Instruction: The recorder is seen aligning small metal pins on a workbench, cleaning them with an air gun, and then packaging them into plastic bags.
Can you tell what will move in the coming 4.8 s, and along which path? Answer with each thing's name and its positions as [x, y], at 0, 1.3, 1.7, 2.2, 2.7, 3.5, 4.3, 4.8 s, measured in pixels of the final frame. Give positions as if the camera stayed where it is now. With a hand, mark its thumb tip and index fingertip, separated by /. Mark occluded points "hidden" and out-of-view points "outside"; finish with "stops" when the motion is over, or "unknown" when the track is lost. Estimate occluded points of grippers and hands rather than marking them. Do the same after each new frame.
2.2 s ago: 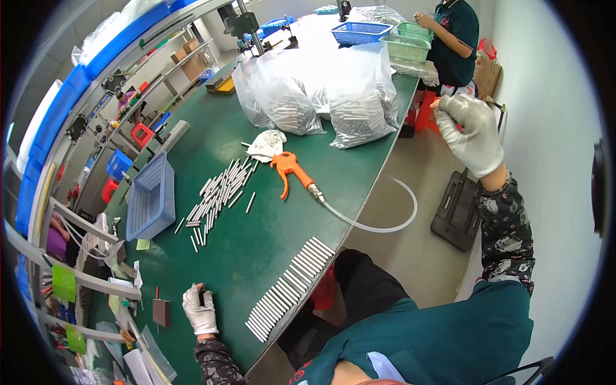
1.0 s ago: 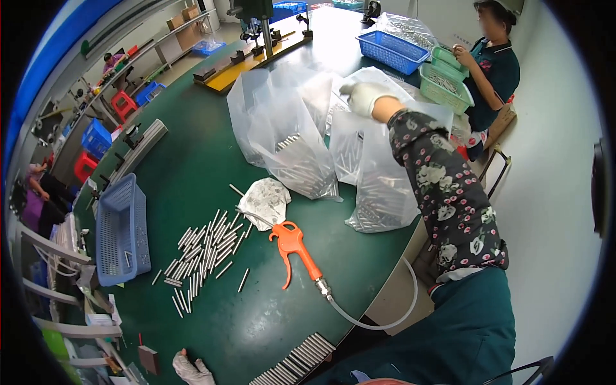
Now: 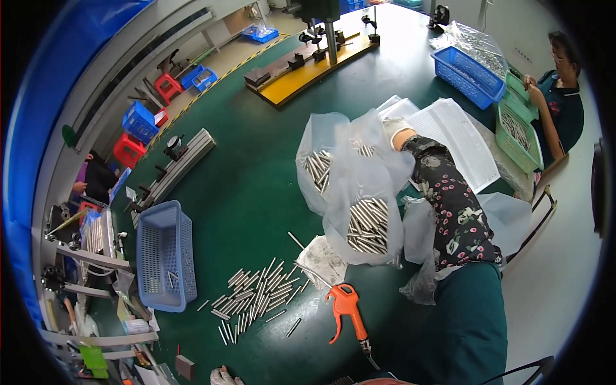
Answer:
right hand: [378, 134]/[378, 130] [387, 130]/[388, 126] [394, 140]/[392, 126] [390, 135]/[385, 121] [393, 129]/[395, 123] [395, 106]/[395, 103] [441, 30]/[434, 24] [395, 133]/[397, 129]

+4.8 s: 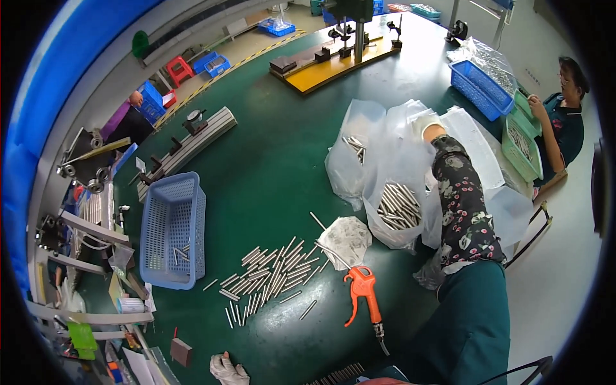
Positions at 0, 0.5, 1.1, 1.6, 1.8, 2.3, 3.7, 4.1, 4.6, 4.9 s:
clear plastic bag: hidden hidden hidden hidden hidden outside outside outside [215, 384] [216, 384]
clear plastic bag: hidden hidden hidden hidden hidden outside outside [316, 384] outside outside
left hand: [237, 368]/[223, 355] [237, 371]/[222, 360] [237, 371]/[223, 357] [242, 362]/[229, 351] [240, 359]/[229, 352] outside outside outside/[238, 382] [239, 379]/[237, 377] [243, 383]/[237, 381]
right hand: [408, 132]/[409, 130] [410, 136]/[410, 134] [416, 109]/[416, 106] [437, 47]/[428, 27] [470, 171]/[466, 173] outside outside/[278, 382] [329, 377]/[324, 373] outside outside

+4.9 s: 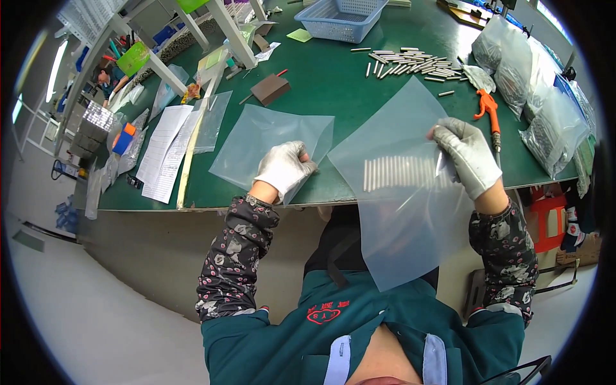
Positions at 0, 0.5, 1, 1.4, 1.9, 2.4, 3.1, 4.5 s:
clear plastic bag: [272, 150] [276, 153] [279, 153] [291, 152] [282, 149] [303, 145] [291, 168] [268, 135]
clear plastic bag: [402, 183] [398, 172] [371, 204] [366, 207] [350, 202] [348, 197] [298, 179] [268, 135]
left hand: [310, 163]/[302, 161] [316, 160]/[314, 162] [325, 162]/[321, 160] [328, 171]/[328, 167] [331, 184]/[328, 182] [326, 193]/[325, 189] [306, 191]/[308, 178] [340, 190]/[334, 166]
right hand: [437, 128]/[430, 139] [417, 102]/[416, 117] [372, 136]/[376, 137] [355, 148]/[363, 141] [342, 144]/[353, 149] [359, 158]/[368, 158] [298, 213]/[297, 185] [477, 172]/[479, 156]

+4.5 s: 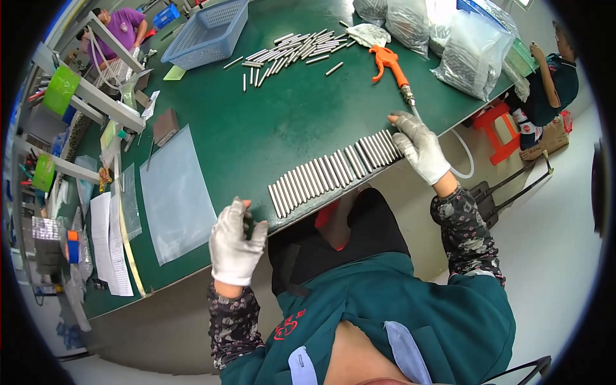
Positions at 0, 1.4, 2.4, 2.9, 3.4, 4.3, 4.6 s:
bunch of metal pins: [335, 173] [317, 172] [308, 210] [257, 141] [251, 148] [262, 141] [273, 140]
left hand: [261, 222]/[243, 203] [315, 223]/[302, 202] [332, 207]/[330, 192] [285, 148]/[282, 122] [277, 155]/[274, 128] [296, 163]/[260, 126] [290, 157]/[266, 125]
right hand: [396, 137]/[392, 119] [321, 191]/[310, 172] [303, 196]/[278, 183] [279, 166]/[252, 104] [276, 171]/[241, 133] [278, 165]/[261, 122] [314, 141]/[295, 102]

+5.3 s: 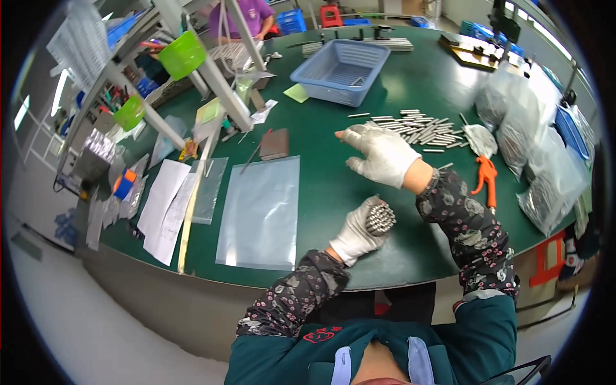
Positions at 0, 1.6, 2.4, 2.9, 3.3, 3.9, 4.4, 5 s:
bunch of metal pins: [379, 218] [370, 214] [370, 220] [370, 222] [375, 220] [365, 207] [365, 210] [373, 221]
brown sanding block: [274, 143] [414, 187] [433, 214] stops
left hand: [387, 235]/[381, 198] [378, 232]/[375, 195] [381, 238]/[373, 192] [387, 230]/[387, 196] [389, 240]/[382, 192] [400, 215]/[351, 163] [379, 209]/[370, 186] [388, 221]/[390, 196]
right hand: [355, 159]/[345, 134] [399, 212]/[407, 179] [379, 241]/[387, 211] [352, 232]/[374, 202] [372, 205]/[373, 203] [373, 191]/[365, 190] [385, 196]/[368, 191] [386, 195]/[368, 191]

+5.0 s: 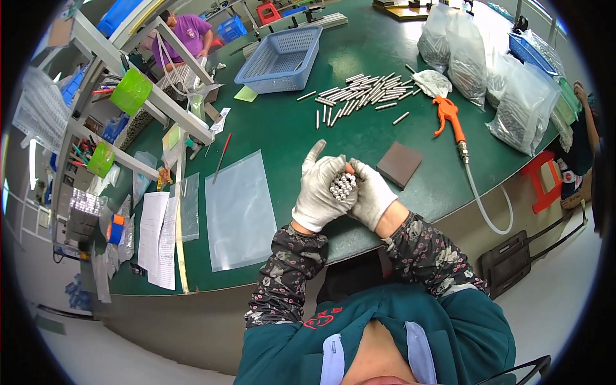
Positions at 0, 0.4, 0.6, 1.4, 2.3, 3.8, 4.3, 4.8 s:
bunch of metal pins: [343, 187] [343, 183] [343, 184] [341, 181] [336, 184] [335, 181] stops
left hand: [356, 183]/[347, 157] [358, 189]/[325, 142] [357, 190]/[320, 141] [354, 188]/[333, 153] [353, 189]/[334, 166] [347, 190]/[334, 162] stops
right hand: [350, 160]/[331, 161] [345, 160]/[329, 164] [345, 161]/[330, 163] [342, 163]/[330, 164] [343, 163]/[338, 162] [351, 167]/[345, 165] [347, 171]/[342, 169] [353, 168]/[351, 164]

